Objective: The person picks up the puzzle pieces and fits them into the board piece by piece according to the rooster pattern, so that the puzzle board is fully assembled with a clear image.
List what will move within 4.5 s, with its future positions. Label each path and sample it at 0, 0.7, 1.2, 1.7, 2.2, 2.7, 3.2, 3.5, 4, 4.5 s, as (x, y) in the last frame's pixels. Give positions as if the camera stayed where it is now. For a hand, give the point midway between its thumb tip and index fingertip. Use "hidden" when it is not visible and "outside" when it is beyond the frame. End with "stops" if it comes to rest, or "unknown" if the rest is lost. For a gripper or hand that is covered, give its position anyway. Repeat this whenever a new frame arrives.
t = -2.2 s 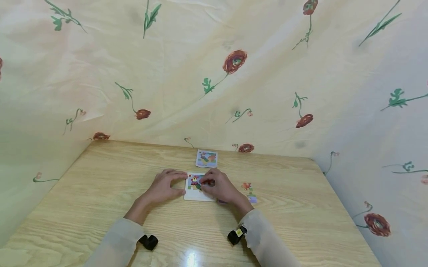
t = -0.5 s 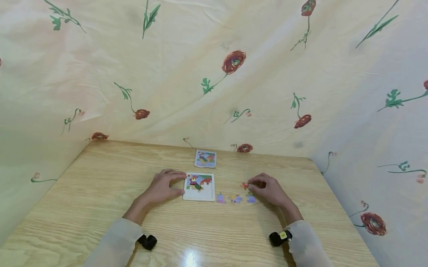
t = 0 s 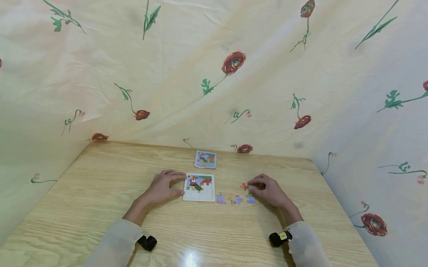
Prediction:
orange-red puzzle piece: (245, 186) (244, 184) (237, 181) (225, 180) (211, 183) (208, 185) stops
right hand: (256, 187) (254, 186) (248, 183) (235, 182) (222, 185) (217, 187) (216, 187) (216, 186) (211, 188) (211, 187)

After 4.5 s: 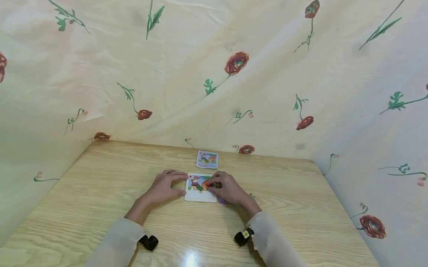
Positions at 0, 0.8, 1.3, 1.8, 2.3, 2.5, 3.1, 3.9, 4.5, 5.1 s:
purple corner puzzle piece: (221, 200) (221, 200) (222, 199) (222, 199) (222, 197) (219, 196) (205, 193) (192, 194) stops
right hand: (213, 187) (229, 191) (232, 201) (232, 201) (231, 199) (228, 197) (214, 194) (201, 195) (200, 195) (198, 194)

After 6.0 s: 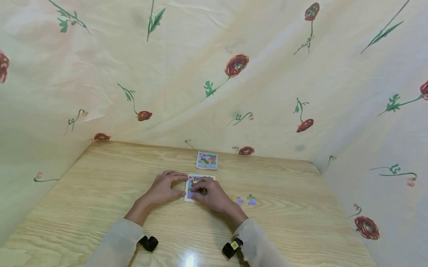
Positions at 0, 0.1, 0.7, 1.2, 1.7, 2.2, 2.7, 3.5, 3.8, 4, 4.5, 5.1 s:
yellow and purple puzzle piece: (237, 200) (237, 200) (237, 200) (237, 200) (236, 201) (237, 201) (237, 201) (227, 195) (217, 195) (212, 194) (204, 195) (201, 195)
right hand: (198, 194) (200, 193) (229, 192) (247, 196) (246, 201) (245, 202) (245, 202) (236, 197) (226, 197) (221, 196) (213, 196) (210, 197)

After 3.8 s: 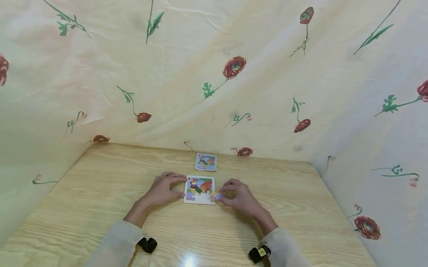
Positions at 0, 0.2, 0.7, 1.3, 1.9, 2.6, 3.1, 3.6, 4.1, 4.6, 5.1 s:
yellow and purple puzzle piece: (216, 196) (211, 195) (202, 196) stops
right hand: (225, 197) (220, 197) (212, 197) (209, 198) (207, 196) (202, 197) (210, 194) (233, 192) (253, 196) (258, 200) (259, 201)

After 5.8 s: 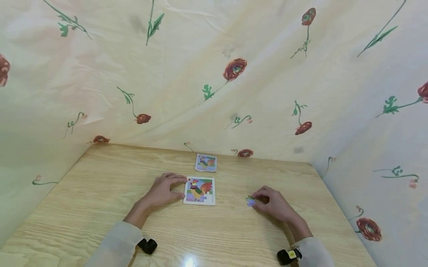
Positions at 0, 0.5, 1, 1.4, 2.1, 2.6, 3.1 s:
green and lavender puzzle piece: (251, 202) (248, 200) (239, 196) (229, 195) (212, 197) stops
right hand: (259, 202) (256, 200) (247, 197) (237, 196) (220, 198) (217, 199) (216, 198)

